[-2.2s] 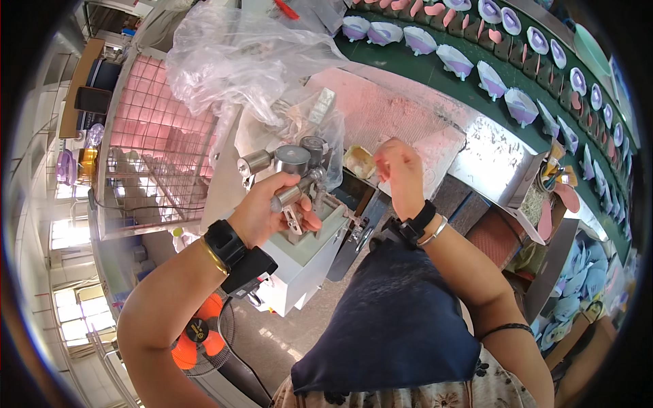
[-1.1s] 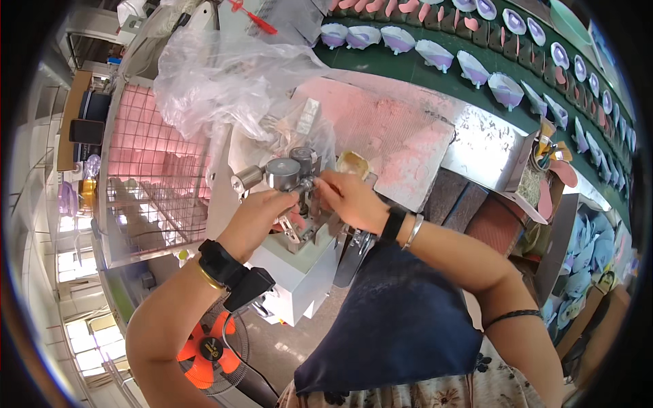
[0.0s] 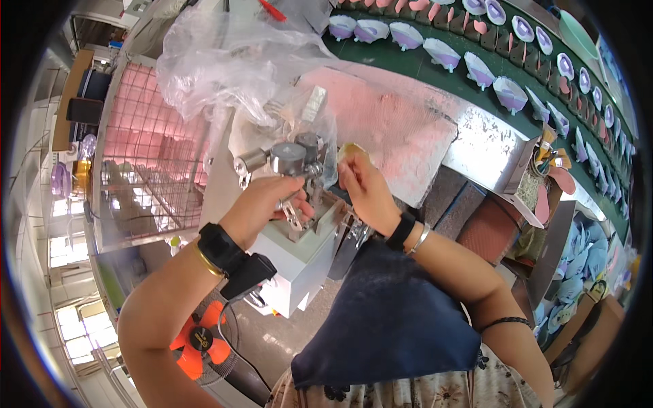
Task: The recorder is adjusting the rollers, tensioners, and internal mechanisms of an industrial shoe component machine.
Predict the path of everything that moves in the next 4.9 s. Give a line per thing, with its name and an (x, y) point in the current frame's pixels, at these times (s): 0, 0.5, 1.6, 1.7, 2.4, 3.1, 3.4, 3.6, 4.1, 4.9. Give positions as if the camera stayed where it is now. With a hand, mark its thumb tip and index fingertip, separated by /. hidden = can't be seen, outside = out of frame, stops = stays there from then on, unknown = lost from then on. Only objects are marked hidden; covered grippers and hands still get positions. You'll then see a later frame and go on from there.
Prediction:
left hand: (296, 178)/(303, 197) (296, 179)/(305, 198) (297, 178)/(306, 197) (297, 179)/(306, 199) (293, 183)/(301, 205) (282, 185)/(290, 201) (279, 187)/(287, 204) (273, 185)/(278, 207) (265, 189)/(283, 220) (236, 210)/(252, 214)
right hand: (338, 172)/(341, 171) (328, 176)/(329, 177) (327, 173)/(328, 171) (323, 174)/(327, 173) (334, 160)/(326, 160) (329, 154)/(325, 158) (329, 176)/(329, 164) (337, 193)/(337, 166) (346, 169)/(347, 152) (310, 175)/(323, 168)

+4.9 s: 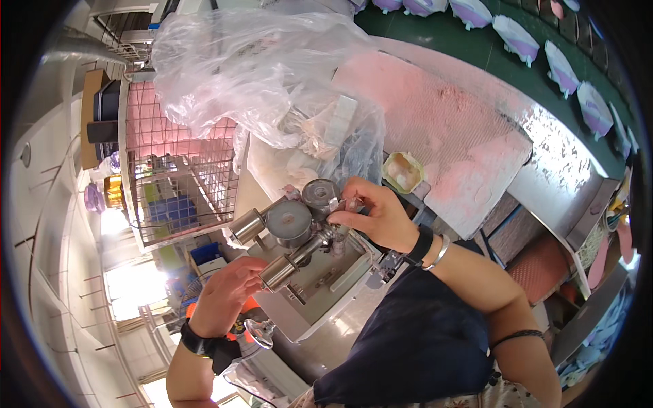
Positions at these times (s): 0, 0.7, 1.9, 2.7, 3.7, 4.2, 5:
left hand: (240, 270)/(262, 265) (198, 274)/(222, 272) (213, 272)/(223, 267) (191, 299)/(185, 295) (238, 298)/(244, 300) (300, 255)/(298, 247) (338, 289)/(340, 285)
right hand: (329, 224)/(348, 213) (343, 199)/(339, 183) (378, 132)/(372, 145) (213, 277)/(206, 283) (219, 289)/(228, 290) (241, 282)/(240, 280) (229, 292)/(210, 281)

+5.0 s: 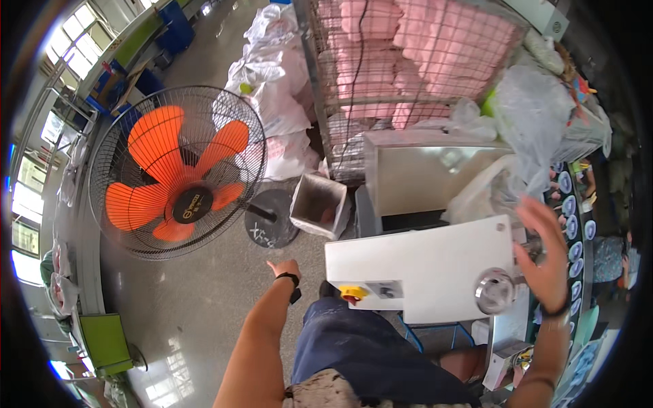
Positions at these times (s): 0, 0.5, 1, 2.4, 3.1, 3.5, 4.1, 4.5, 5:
square white waste bin: (318, 205) (326, 197) (335, 222) hidden hidden hidden hidden hidden hidden
left hand: (295, 268)/(295, 265) (315, 238)/(314, 237) (331, 257)/(330, 257) (467, 358)/(465, 371) (531, 194)/(530, 205) (549, 218)/(528, 225) (543, 240)/(531, 248) (545, 242)/(533, 248) (541, 247)/(538, 240)
right hand: (527, 250)/(524, 223) (504, 394)/(517, 388) (419, 382)/(425, 379) (459, 349)/(454, 346) (533, 309)/(531, 304) (548, 232)/(539, 226) (537, 248)/(526, 237) (533, 237)/(523, 235) (529, 224)/(520, 229)

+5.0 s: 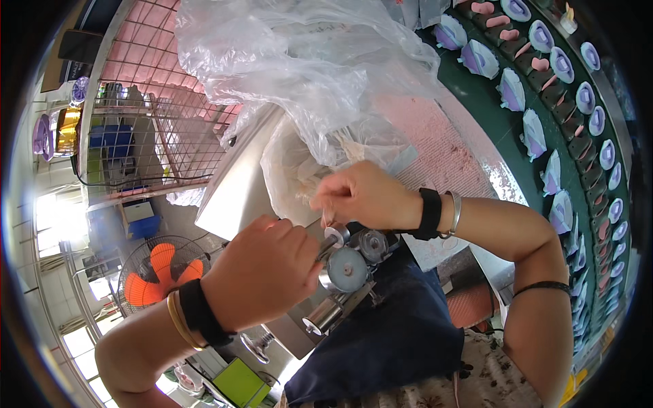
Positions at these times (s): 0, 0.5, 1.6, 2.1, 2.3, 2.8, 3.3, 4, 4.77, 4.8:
steel roller shaft with cylindrical knob: (324, 249) (310, 259) (328, 242) (300, 259) (302, 260) (312, 261) (311, 263) (308, 267) (326, 243) (327, 241)
right hand: (320, 208)/(323, 214) (347, 127)/(335, 140) (309, 179)/(333, 197) (352, 197)/(347, 193) (343, 242)/(337, 226) (337, 240)/(337, 228) (311, 221)/(334, 217) (334, 240)/(335, 231) (342, 245)/(332, 232) (340, 245)/(331, 232)

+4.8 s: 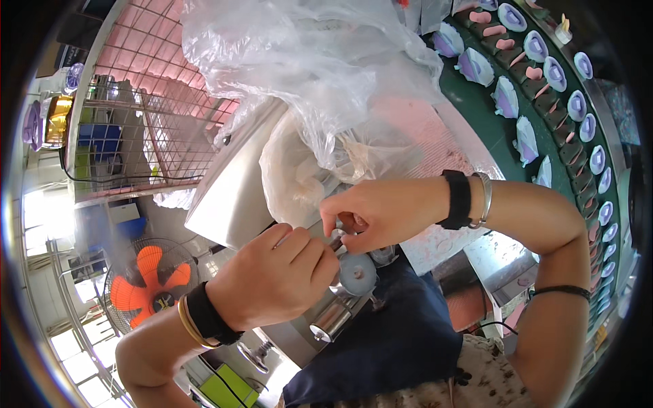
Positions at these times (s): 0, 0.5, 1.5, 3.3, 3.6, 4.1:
steel roller shaft with cylindrical knob: (333, 243) (317, 272) (319, 273) (308, 266) (304, 276) (292, 279)
left hand: (316, 273)/(314, 258) (323, 279)/(315, 254) (324, 277)/(315, 257) (318, 268)/(313, 262) (314, 249)/(306, 267) (332, 253)/(316, 268)
right hand: (347, 247)/(336, 233) (338, 244)/(343, 232) (357, 240)/(349, 236) (358, 228)/(350, 223) (345, 242)/(337, 234) (340, 237)/(335, 237)

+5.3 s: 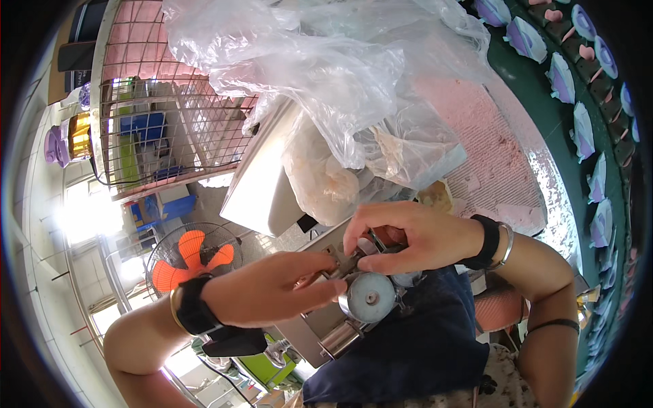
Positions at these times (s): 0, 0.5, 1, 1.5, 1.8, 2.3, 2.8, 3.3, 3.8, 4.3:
steel roller shaft with cylindrical knob: (318, 279) (320, 288) (311, 292) stops
left hand: (339, 288)/(327, 289) (339, 304)/(335, 274) (328, 265)/(327, 259) (352, 262)/(334, 270) (351, 256)/(338, 261) (341, 273)/(338, 262) (337, 254)/(325, 251) (280, 181)/(275, 174) (336, 266)/(332, 273) (358, 262)/(337, 277)
right hand: (366, 269)/(356, 252) (338, 266)/(351, 249) (358, 257)/(349, 252) (357, 255)/(353, 246) (358, 251)/(356, 247) (357, 249)/(357, 247) (356, 250)/(359, 248) (355, 251)/(358, 247) (363, 249)/(354, 241) (368, 254)/(353, 244)

